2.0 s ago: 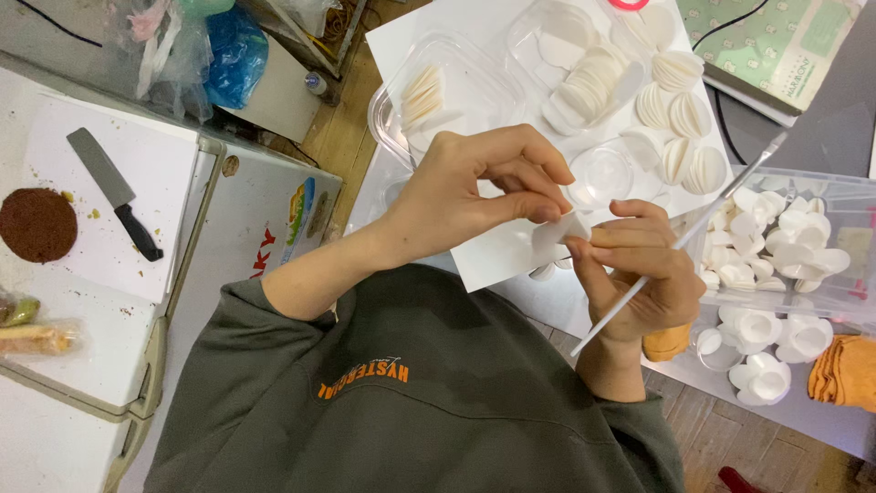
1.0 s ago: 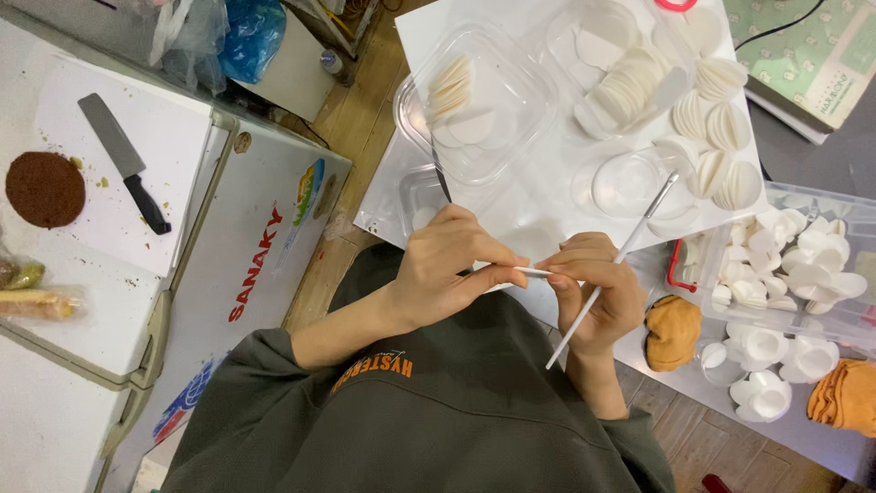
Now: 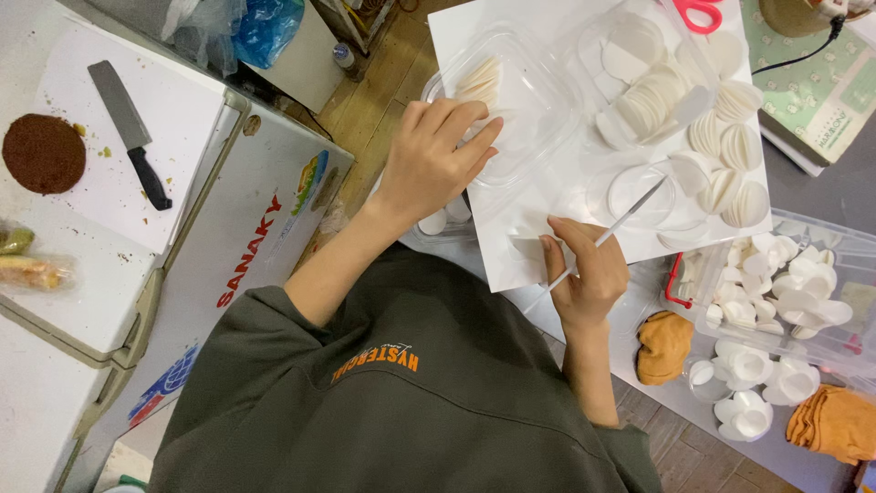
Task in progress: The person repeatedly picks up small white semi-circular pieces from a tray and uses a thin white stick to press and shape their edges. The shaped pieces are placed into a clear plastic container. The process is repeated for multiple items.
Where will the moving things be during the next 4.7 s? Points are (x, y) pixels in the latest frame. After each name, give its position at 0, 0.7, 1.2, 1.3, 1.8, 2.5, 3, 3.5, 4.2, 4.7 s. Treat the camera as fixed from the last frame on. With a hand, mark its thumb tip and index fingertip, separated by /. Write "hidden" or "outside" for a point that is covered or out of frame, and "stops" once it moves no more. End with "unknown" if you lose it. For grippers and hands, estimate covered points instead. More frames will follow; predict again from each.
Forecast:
thin white paintbrush: (595, 244) (622, 262) (639, 278) (641, 277) (642, 276) (641, 273) (649, 273) (699, 251) (665, 279) (715, 304)
folded white paper piece: (490, 126) (558, 244) (573, 250) (574, 249) (574, 249) (574, 249) (581, 248) (608, 230) (588, 252) (647, 244)
white paper disc: hidden hidden hidden hidden hidden (642, 56) (636, 60) (577, 175) (556, 220) (544, 223)
left hand: (492, 152)/(495, 125) (570, 229)/(565, 207) (621, 67)/(604, 52) (620, 71)/(605, 55) (619, 72)/(609, 56) (611, 89)/(605, 71) (620, 42)/(620, 41) (589, 186)/(610, 179) (568, 232)/(578, 204) (553, 236)/(562, 187)
right hand: (543, 231)/(557, 220) (584, 236)/(593, 227) (600, 246)/(613, 238) (601, 246)/(614, 238) (602, 245)/(613, 238) (600, 245)/(613, 238) (607, 245)/(621, 238) (629, 229)/(661, 225) (614, 247)/(650, 232) (670, 254)/(690, 253)

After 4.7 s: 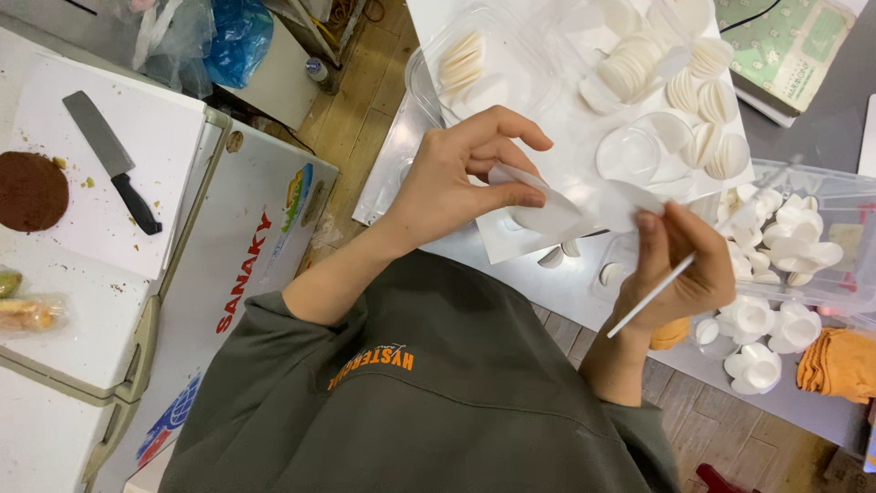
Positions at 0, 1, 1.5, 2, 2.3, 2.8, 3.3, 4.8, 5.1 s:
thin white paintbrush: (701, 251) (614, 231) (619, 237) (630, 239) (639, 242) (637, 243) (612, 264) (670, 301) (688, 313)
folded white paper piece: (630, 203) (558, 209) (559, 228) (582, 225) (570, 230) (554, 231) (534, 232) (539, 254) (532, 237)
white paper disc: (527, 189) (561, 202) hidden hidden hidden hidden hidden hidden hidden
left hand: (537, 201)/(540, 151) (561, 202)/(592, 148) (535, 215)/(564, 187) (542, 248)/(555, 231) (537, 262)/(556, 220) (525, 252)/(540, 200) (506, 260)/(523, 213) (499, 252)/(517, 250) (497, 234)/(518, 228)
right hand: (652, 208)/(671, 205) (568, 218)/(574, 210) (585, 242)/(581, 225) (620, 264)/(606, 205) (582, 230)/(599, 214) (587, 239)/(597, 214) (545, 260)/(558, 228) (652, 351)/(604, 276) (627, 312)/(614, 265)

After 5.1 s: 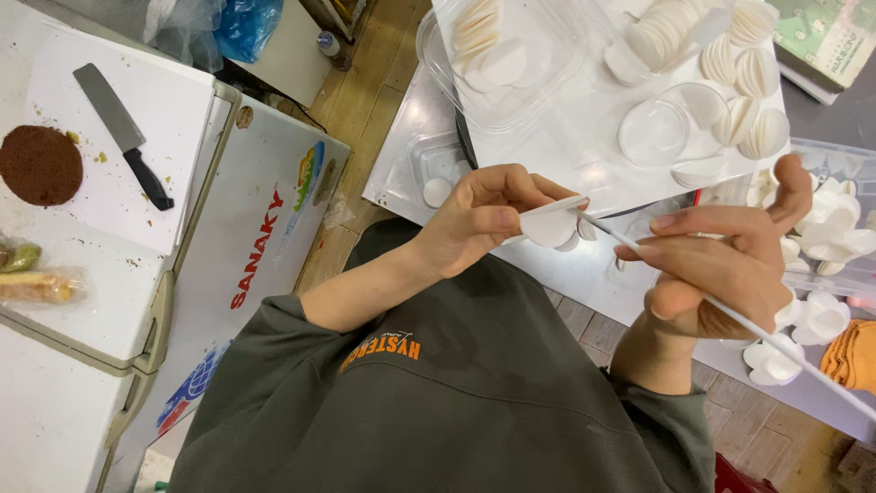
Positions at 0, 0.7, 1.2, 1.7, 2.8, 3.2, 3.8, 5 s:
thin white paintbrush: (725, 310) (580, 198) (657, 224) (620, 247) (663, 221) (639, 223) (627, 216) (702, 292)
layered white paper ornament: hidden (553, 191) (590, 204) (570, 204) (555, 220) (563, 200) (560, 209) (539, 208)
folded white paper piece: (552, 222) (518, 180) (545, 200) (567, 202) hidden hidden hidden hidden
left hand: (515, 218)/(537, 212) (484, 185)/(508, 170) (516, 199)/(537, 182) (539, 234)/(557, 193) (556, 235)/(549, 218) (547, 212)/(556, 184) (550, 214)/(562, 194) (526, 192)/(543, 180)
right hand: (658, 307)/(642, 254) (555, 197)/(563, 184) (590, 206)/(602, 202) (574, 221)/(568, 228) (558, 264)/(604, 222) (589, 209)/(600, 202) (588, 197)/(595, 196) (689, 311)/(658, 267)

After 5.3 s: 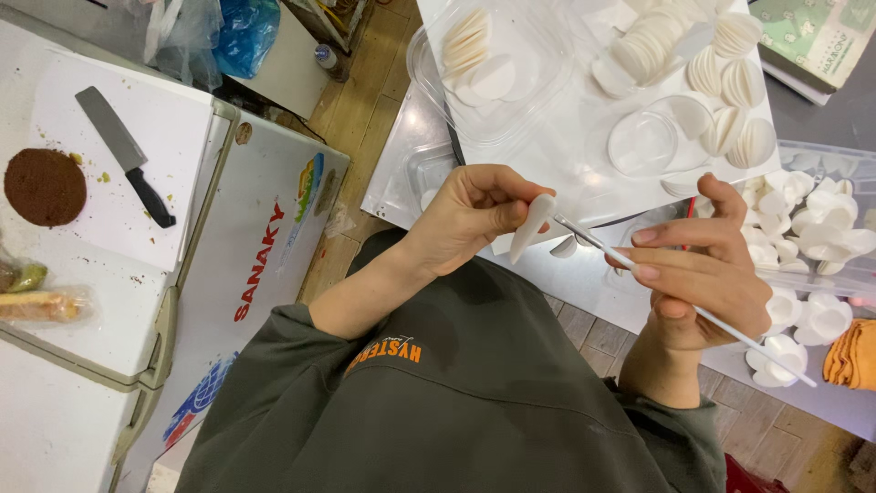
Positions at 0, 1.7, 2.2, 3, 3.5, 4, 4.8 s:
thin white paintbrush: (684, 301) (716, 250) (690, 215) (695, 229) (687, 229) (686, 243) (662, 234)
layered white paper ornament: (531, 226) (653, 238) (623, 178) (628, 192) (638, 184) (621, 218) (607, 213)
white paper disc: hidden (623, 20) (625, 173) (629, 188) hidden hidden hidden
left hand: (519, 210)/(536, 197) (621, 20)/(603, 5) (604, 168)/(580, 172) (618, 186)/(598, 191) (626, 210)/(628, 176) (615, 209)/(610, 169) (622, 203)/(612, 182)
right hand: (668, 314)/(636, 270) (680, 239)/(690, 225) (637, 184)/(657, 186) (641, 196)/(665, 195) (637, 196)/(660, 199) (625, 220)/(654, 228) (609, 212)/(625, 211)

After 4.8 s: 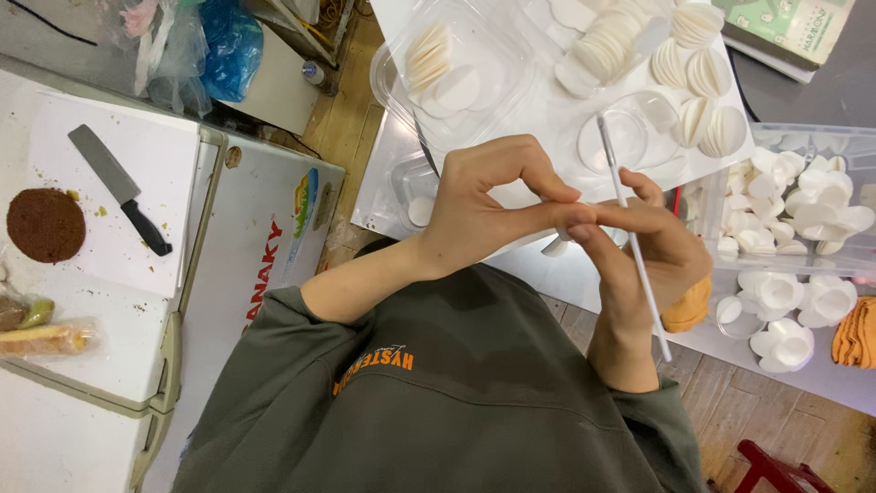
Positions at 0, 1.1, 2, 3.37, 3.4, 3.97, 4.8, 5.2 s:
thin white paintbrush: (634, 238) (625, 229) (613, 227) (758, 337) (779, 344) (794, 321) (585, 281) (618, 258)
layered white paper ornament: (575, 223) (574, 231) (559, 233) (605, 306) (602, 313) hidden hidden hidden
folded white paper piece: hidden hidden hidden hidden hidden hidden (475, 119) (534, 211)
left hand: (585, 215)/(572, 195) (556, 225)/(572, 199) (540, 287)/(565, 207) (590, 328)/(636, 280) (585, 335)/(634, 289) (599, 334)/(639, 300) (485, 119)/(481, 119) (525, 203)/(509, 193)
right hand: (579, 220)/(595, 218) (590, 222)/(598, 224) (583, 263)/(601, 230) (750, 322)/(730, 290) (784, 327)/(755, 296) (820, 326)/(791, 273) (562, 245)/(545, 229) (569, 219)/(568, 189)

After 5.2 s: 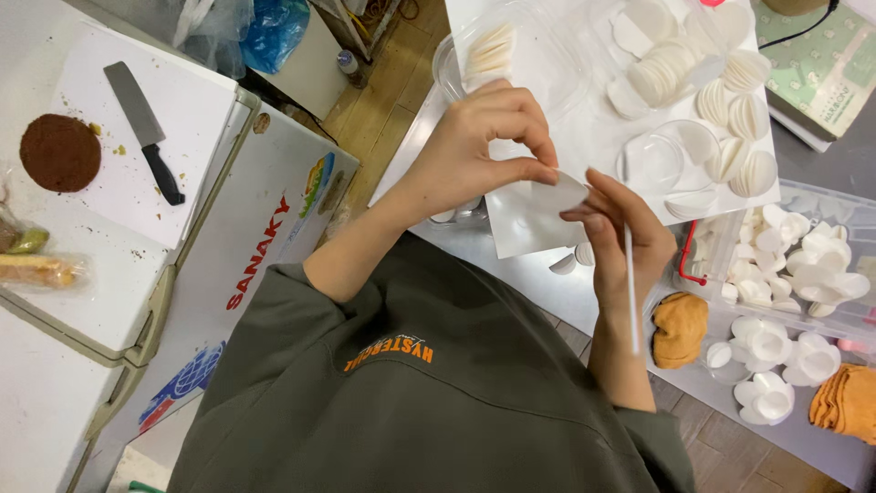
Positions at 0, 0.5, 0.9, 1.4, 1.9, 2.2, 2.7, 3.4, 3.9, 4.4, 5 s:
thin white paintbrush: (630, 252) (639, 230) (639, 226) (633, 231) (647, 271) (644, 285) (640, 276) (641, 272) (676, 267) (676, 266) (668, 270)
folded white paper piece: (560, 192) (574, 189) (578, 187) (577, 184) (604, 218) (603, 232) (596, 227) (594, 224) (625, 216) stops
white paper disc: hidden hidden hidden hidden hidden hidden hidden (661, 39) (673, 27) (669, 38) (669, 23)
left hand: (555, 178)/(542, 166) (548, 179)/(563, 151) (563, 180)/(579, 152) (555, 192)/(553, 176) (602, 154)/(590, 152) (630, 16)/outside (626, 29)/(636, 6) (640, 31)/(638, 18) (660, 15)/outside (662, 34)/(664, 11) (664, 20)/outside
right hand: (590, 208)/(593, 181) (595, 190)/(589, 181) (611, 184)/(597, 192) (590, 198)/(605, 189) (604, 225)/(619, 220) (602, 244)/(619, 240) (597, 237)/(612, 231) (595, 234)/(610, 227) (625, 226)/(643, 220) (623, 229)/(641, 224) (619, 229)/(635, 223)

